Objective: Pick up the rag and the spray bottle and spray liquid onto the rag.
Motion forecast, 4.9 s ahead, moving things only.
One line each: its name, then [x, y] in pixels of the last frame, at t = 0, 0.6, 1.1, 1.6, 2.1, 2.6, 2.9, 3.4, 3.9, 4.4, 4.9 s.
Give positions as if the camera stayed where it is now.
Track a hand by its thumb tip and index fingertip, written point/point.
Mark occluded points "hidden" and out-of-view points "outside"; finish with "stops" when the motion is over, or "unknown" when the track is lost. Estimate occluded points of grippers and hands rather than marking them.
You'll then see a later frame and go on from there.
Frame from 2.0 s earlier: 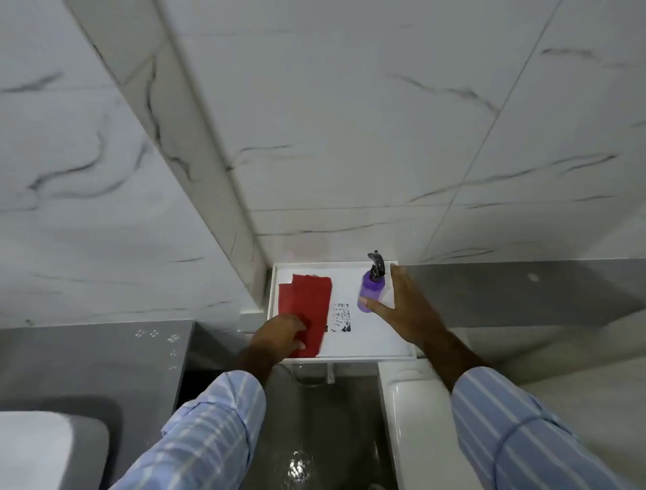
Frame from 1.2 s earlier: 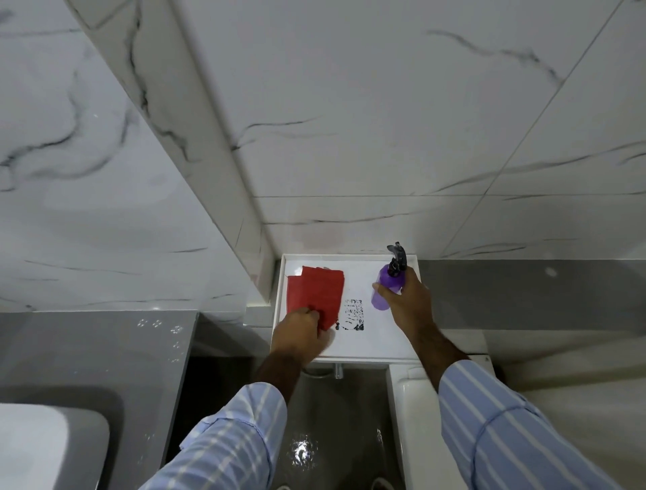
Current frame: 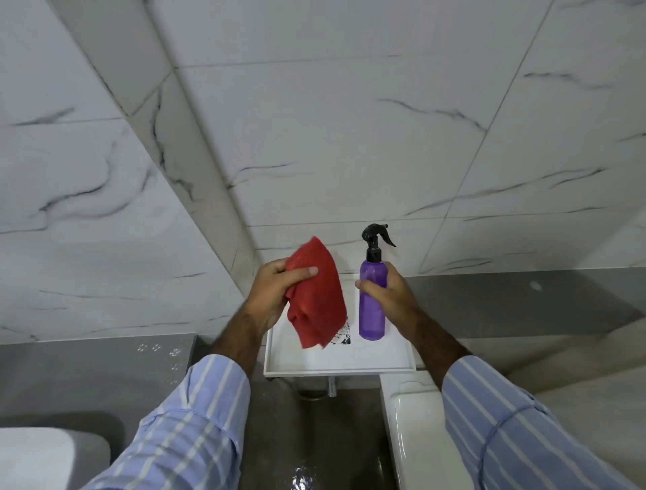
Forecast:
red rag: [318, 293] [311, 291] [315, 290] [319, 288] [316, 284] [310, 285] stops
purple spray bottle: [372, 290] [376, 298] [381, 298] [374, 296] [381, 307] [385, 321] [385, 320] [384, 320] [382, 321] [378, 321] [375, 326]
left hand: [316, 273]/[313, 269] [294, 264]/[299, 263] [303, 269]/[306, 265] [301, 280]/[307, 267] [297, 273]/[301, 265] [289, 262]/[302, 260] stops
right hand: [354, 283]/[366, 269] [350, 297]/[375, 270] [349, 292]/[374, 246] [343, 285]/[339, 259] [346, 285]/[336, 269] [325, 284]/[336, 301] [327, 283]/[335, 302] [329, 280]/[332, 299] [326, 282]/[330, 300] [320, 284]/[332, 299] [317, 292]/[326, 299]

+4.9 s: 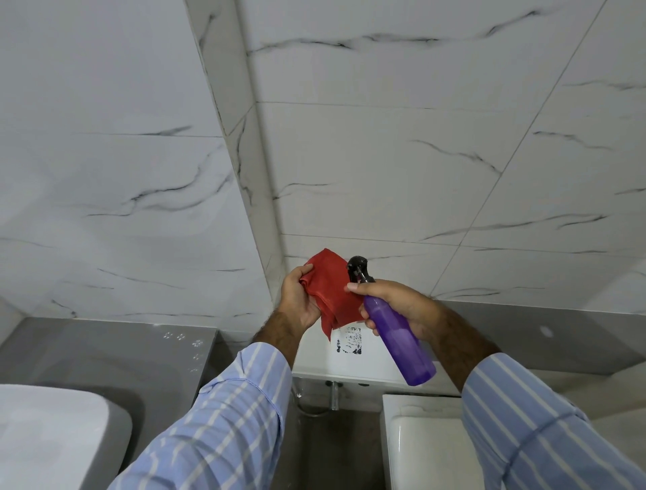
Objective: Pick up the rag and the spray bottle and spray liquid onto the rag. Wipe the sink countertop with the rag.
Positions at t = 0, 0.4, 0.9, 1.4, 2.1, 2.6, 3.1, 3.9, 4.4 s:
red rag: [333, 290] [328, 290] [330, 293] [328, 290] [319, 309] [310, 316] [313, 308] [104, 341] [140, 329]
purple spray bottle: [393, 328] [395, 340] [392, 334] [392, 333] [369, 304] [360, 308] [360, 306] [360, 306] hidden
left hand: [317, 268]/[331, 266] [314, 270]/[325, 268] [314, 270]/[328, 269] [312, 269]/[324, 268] [315, 292]/[312, 280] [305, 301]/[300, 289] [310, 291]/[306, 281] [116, 322]/[114, 313] [142, 340]/[143, 332]
right hand: [346, 293]/[350, 303] [341, 309]/[347, 322] [344, 298]/[349, 310] [344, 303]/[353, 314] [356, 293]/[356, 292] [351, 302]/[350, 296] [357, 333]/[368, 338] [131, 327]/[129, 311] [154, 323]/[151, 322]

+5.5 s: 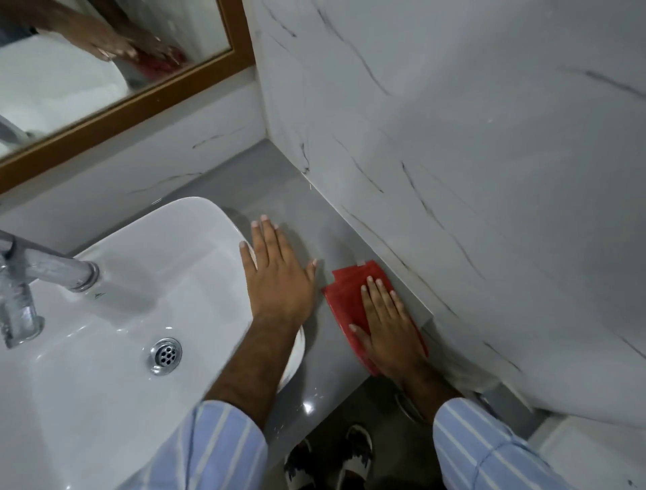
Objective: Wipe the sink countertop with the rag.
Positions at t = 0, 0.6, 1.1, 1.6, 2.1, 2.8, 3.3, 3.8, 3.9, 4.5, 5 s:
red rag: [363, 313] [367, 315] [358, 319] [331, 345] [297, 395] [248, 446] outside outside outside outside outside
left hand: [313, 255]/[273, 226] [308, 250]/[269, 226] [309, 261]/[275, 230] [174, 440]/[149, 395] [164, 444]/[145, 403] outside/[95, 451] outside outside outside outside outside
right hand: [352, 323]/[369, 291] [346, 316]/[376, 293] [338, 319]/[369, 295] [301, 359]/[325, 320] [270, 409]/[298, 367] [234, 463]/[268, 407] outside/[167, 488] outside outside outside outside

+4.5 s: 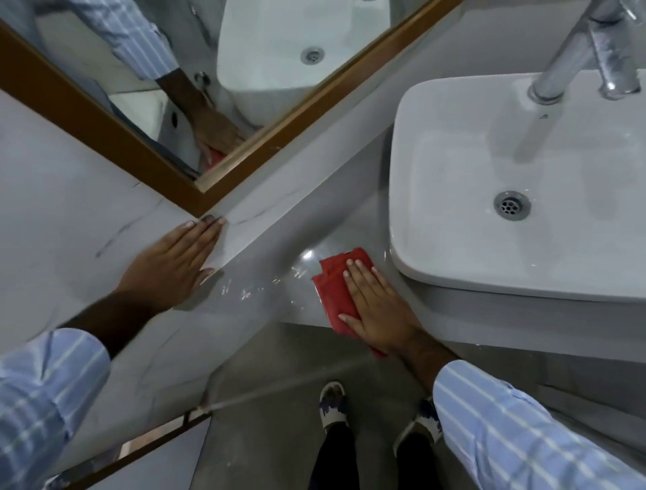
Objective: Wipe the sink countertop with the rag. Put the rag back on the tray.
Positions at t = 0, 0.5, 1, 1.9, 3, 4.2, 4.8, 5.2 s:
red rag: [346, 296] [333, 289] [298, 263] [217, 298] [303, 289] [338, 295] [404, 305] outside
left hand: [212, 267]/[213, 223] [211, 267]/[212, 222] [213, 268]/[211, 221] [212, 266]/[211, 221] [215, 270]/[213, 222] [328, 265]/[335, 241] [380, 277]/[386, 265] outside
right hand: [341, 312]/[351, 271] [324, 292]/[344, 258] [290, 267]/[305, 233] [220, 322]/[222, 286] [304, 295]/[317, 263] [359, 297]/[375, 282] [444, 324]/[460, 313] outside

